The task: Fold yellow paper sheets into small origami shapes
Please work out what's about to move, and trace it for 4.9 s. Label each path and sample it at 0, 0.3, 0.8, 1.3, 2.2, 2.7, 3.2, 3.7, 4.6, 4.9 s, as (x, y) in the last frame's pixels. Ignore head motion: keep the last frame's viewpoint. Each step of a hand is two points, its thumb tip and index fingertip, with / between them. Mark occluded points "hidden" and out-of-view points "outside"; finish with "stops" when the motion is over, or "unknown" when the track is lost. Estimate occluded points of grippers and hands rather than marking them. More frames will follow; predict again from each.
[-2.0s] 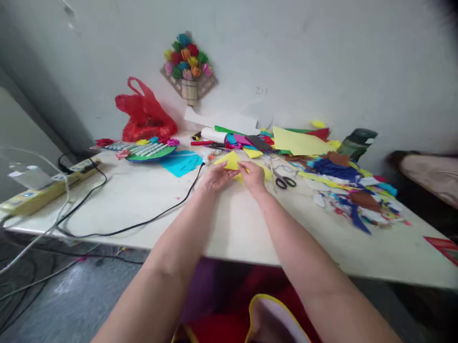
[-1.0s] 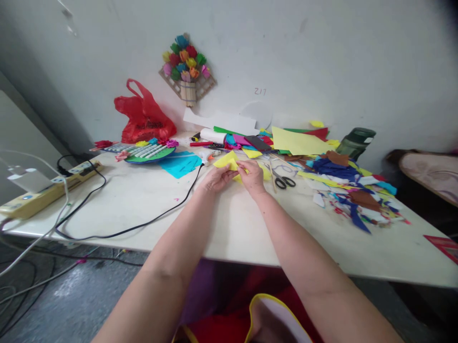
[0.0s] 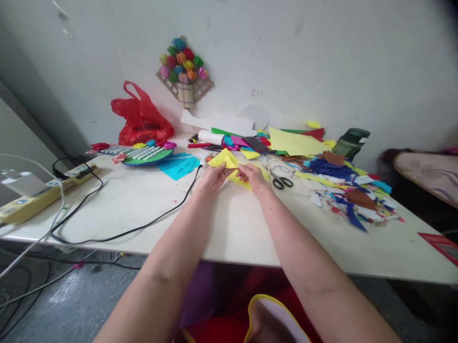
folded yellow origami paper: (225, 159) (225, 159) (230, 162) (231, 163) (232, 162) (231, 163) (232, 163) (235, 164) stops
left hand: (226, 163)/(228, 158) (226, 164)/(226, 158) (232, 166)/(232, 160) (233, 168)/(235, 163) (231, 163)/(235, 163) (231, 165)/(234, 166) (233, 166)/(235, 169) (233, 166)/(235, 167) (231, 166)/(228, 165) (233, 166)/(227, 169)
right hand: (239, 165)/(240, 171) (240, 167)/(240, 172) (236, 167)/(239, 173) (235, 171)/(237, 174) (232, 174)/(234, 173) (237, 167)/(236, 172) (235, 169)/(237, 174) (235, 173)/(239, 174) (239, 167)/(241, 171) (239, 167)/(240, 170)

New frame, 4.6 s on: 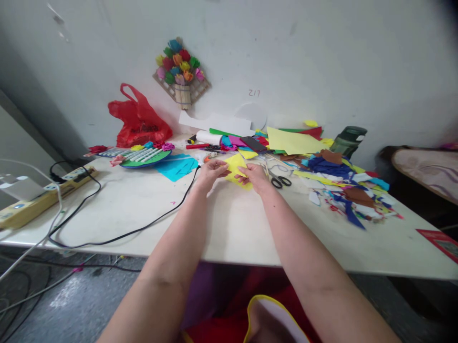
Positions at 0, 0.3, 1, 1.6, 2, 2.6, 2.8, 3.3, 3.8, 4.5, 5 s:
left hand: (229, 166)/(226, 166) (231, 166)/(225, 169) (231, 167)/(225, 170) (233, 169)/(228, 172) (234, 171)/(230, 175) (233, 172)/(228, 175) (233, 171)/(228, 175) (229, 165)/(220, 154) (220, 157)/(221, 165) (220, 161)/(220, 163) (230, 169)/(223, 165)

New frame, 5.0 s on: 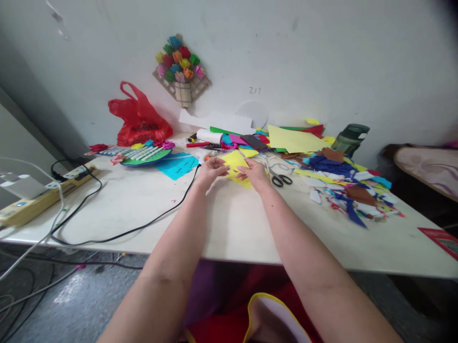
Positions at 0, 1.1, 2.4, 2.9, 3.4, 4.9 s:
folded yellow origami paper: (235, 160) (233, 160) (229, 163) (232, 166) (233, 171) (232, 171)
left hand: (230, 167)/(223, 164) (219, 155)/(216, 156) (228, 164)/(227, 164) (230, 166)/(229, 167) (232, 170)/(229, 171) (225, 170)/(227, 167)

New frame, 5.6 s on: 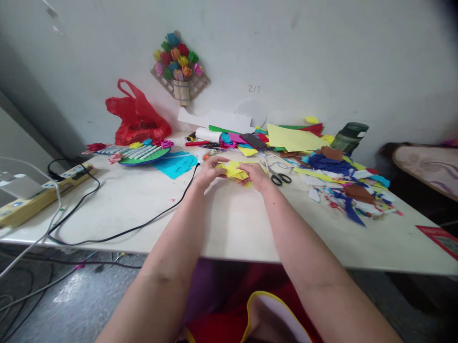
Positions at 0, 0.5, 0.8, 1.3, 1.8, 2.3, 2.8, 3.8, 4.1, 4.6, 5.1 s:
left hand: (227, 170)/(228, 162) (227, 171)/(229, 163) (226, 171)/(228, 162) (224, 165)/(227, 163) (224, 167)/(227, 166) (224, 159)/(225, 166) (226, 167)/(224, 169) (228, 164)/(225, 169) (227, 161)/(227, 166) (231, 166)/(228, 168) (231, 164)/(230, 166)
right hand: (239, 164)/(235, 169) (235, 169)/(237, 174) (238, 163)/(235, 173) (232, 170)/(235, 175) (232, 172)/(234, 175) (232, 171)/(233, 175) (231, 173)/(234, 176) (231, 173)/(233, 176) (232, 170)/(233, 173) (230, 171)/(231, 174) (233, 166)/(231, 170)

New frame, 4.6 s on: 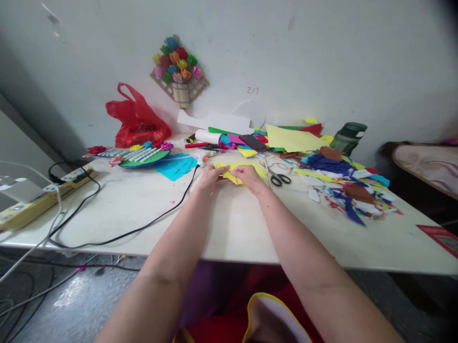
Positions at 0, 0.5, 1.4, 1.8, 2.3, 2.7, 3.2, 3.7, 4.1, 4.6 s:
right hand: (230, 172)/(230, 175) (232, 167)/(231, 171) (229, 170)/(232, 175) (229, 172)/(233, 176) (230, 174)/(231, 178) (231, 171)/(231, 176) (231, 171)/(234, 174) (236, 164)/(235, 170) (232, 170)/(235, 170) (234, 170)/(233, 167)

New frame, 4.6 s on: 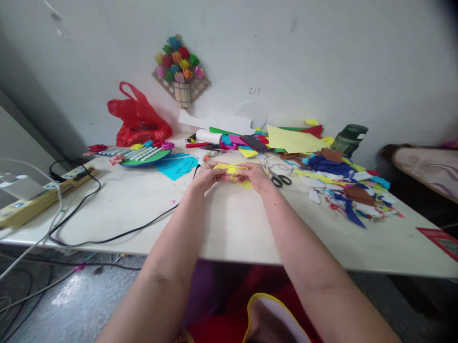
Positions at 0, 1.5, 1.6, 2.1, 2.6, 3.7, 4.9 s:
left hand: (226, 171)/(227, 167) (222, 167)/(226, 165) (222, 169)/(226, 165) (223, 168)/(226, 164) (217, 168)/(221, 163) (227, 162)/(225, 175) (231, 169)/(226, 179)
right hand: (235, 170)/(234, 167) (242, 167)/(237, 168) (243, 165)/(237, 169) (235, 170)/(234, 167) (236, 171)/(234, 167) (233, 171)/(232, 167) (230, 174)/(234, 178)

